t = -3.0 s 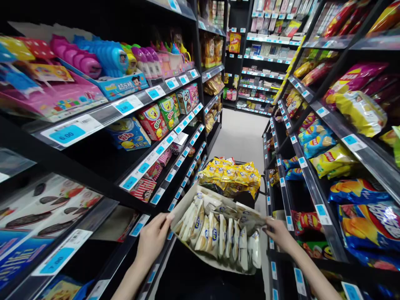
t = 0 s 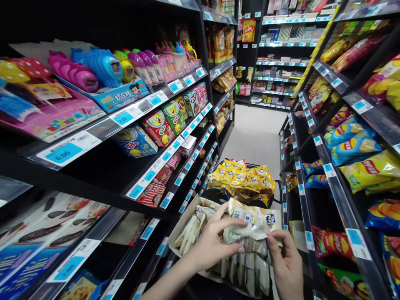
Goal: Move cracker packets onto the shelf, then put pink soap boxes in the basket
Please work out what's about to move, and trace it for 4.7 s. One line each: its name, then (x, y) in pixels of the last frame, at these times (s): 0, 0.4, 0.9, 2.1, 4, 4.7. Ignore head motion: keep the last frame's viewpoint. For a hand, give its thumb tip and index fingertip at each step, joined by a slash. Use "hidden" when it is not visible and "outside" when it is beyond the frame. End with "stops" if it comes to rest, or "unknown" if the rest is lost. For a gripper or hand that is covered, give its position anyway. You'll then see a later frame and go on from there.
cream and yellow cracker packet: (250, 229) (250, 228) (247, 241) (247, 241) hidden hidden
left hand: (246, 255)/(245, 226) (242, 238)/(243, 228) (240, 236)/(238, 241) (226, 236)/(226, 246) unknown
right hand: (270, 237)/(267, 240) (261, 242)/(260, 243) (265, 239)/(262, 246) (262, 250)/(259, 249) unknown

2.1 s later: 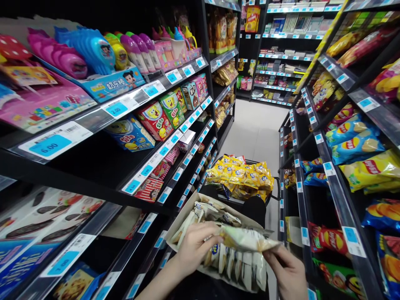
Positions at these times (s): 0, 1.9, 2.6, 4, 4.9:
cream and yellow cracker packet: hidden hidden (234, 224) (242, 245) (244, 242)

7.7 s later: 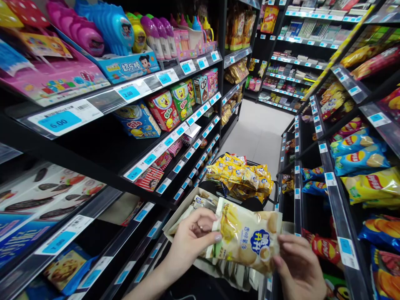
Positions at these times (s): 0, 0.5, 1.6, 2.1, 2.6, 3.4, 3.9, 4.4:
cream and yellow cracker packet: (246, 236) (252, 243) (234, 175) (227, 167) hidden hidden hidden hidden
cream and yellow cracker packet: hidden hidden hidden hidden (218, 218) (225, 217) (232, 230) (238, 223)
left hand: (222, 235)/(215, 222) (225, 233)/(225, 238) (214, 256)/(221, 226) unknown
right hand: (275, 254)/(283, 242) (273, 253)/(271, 249) (238, 167)/(238, 167) (225, 162)/(228, 159) (239, 170)/(236, 175) (243, 224)/(245, 216) (254, 229)/(265, 208) (259, 233)/(263, 216)

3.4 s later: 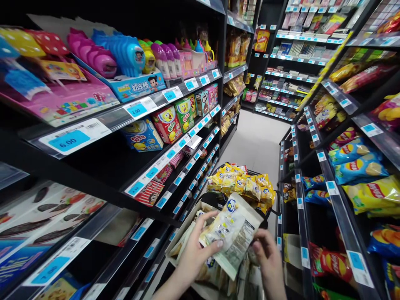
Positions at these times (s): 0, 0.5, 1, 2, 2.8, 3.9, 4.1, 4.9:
cream and yellow cracker packet: (233, 233) (241, 247) (247, 240) (248, 257) (250, 253) (249, 242) (250, 239) (242, 250)
left hand: (222, 242)/(216, 216) (226, 255)/(223, 221) (236, 252)/(234, 231) (229, 235)/(228, 235) (222, 239)/(230, 238) (232, 242)/(220, 260) (223, 233)/(230, 255) (225, 239)/(217, 220)
right hand: (252, 241)/(253, 232) (263, 246)/(273, 222) (269, 250)/(273, 232) (273, 242)/(275, 254) (268, 255)/(267, 247) (271, 241)/(273, 257) (276, 247)/(272, 245) (272, 253)/(274, 242)

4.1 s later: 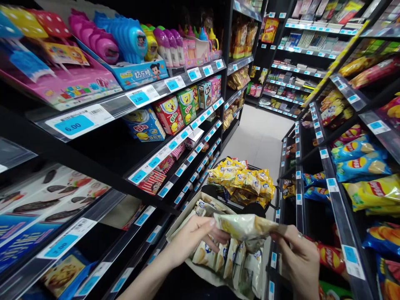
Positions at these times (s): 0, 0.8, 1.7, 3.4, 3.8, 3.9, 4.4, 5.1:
cream and yellow cracker packet: (247, 227) (239, 238) (239, 227) (252, 180) hidden hidden hidden hidden
cream and yellow cracker packet: hidden hidden hidden hidden (226, 243) (224, 247) (243, 229) (240, 243)
left hand: (220, 220)/(226, 241) (222, 225)/(215, 209) (224, 230)/(218, 204) unknown
right hand: (272, 236)/(268, 233) (267, 241)/(270, 231) (253, 224)/(253, 225) (264, 167)/(265, 169) (269, 224)/(263, 226) (262, 236)/(254, 236) (254, 251)/(253, 223) (259, 253)/(261, 228)

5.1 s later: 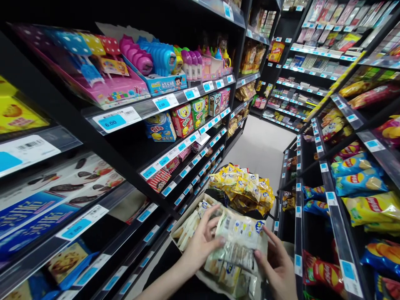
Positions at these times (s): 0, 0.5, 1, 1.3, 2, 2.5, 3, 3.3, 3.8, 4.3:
cream and yellow cracker packet: (241, 240) (245, 235) (246, 237) (242, 253) (248, 235) (247, 240) (249, 234) (245, 253) (246, 239) (244, 238)
left hand: (227, 243)/(224, 210) (231, 237)/(230, 228) (232, 225)/(225, 234) (231, 229)/(220, 227) (224, 229)/(226, 244) (230, 230)/(214, 243) (226, 227)/(223, 242) (226, 232)/(223, 232) (225, 232)/(222, 237) (228, 236)/(226, 242)
right hand: (257, 251)/(260, 229) (262, 253)/(260, 244) (267, 246)/(262, 251) (266, 250)/(266, 248) (268, 247)/(264, 243) (267, 243)/(268, 259) (269, 246)/(265, 247) (277, 259)/(269, 244) (268, 250)/(271, 238) (269, 241)/(267, 238)

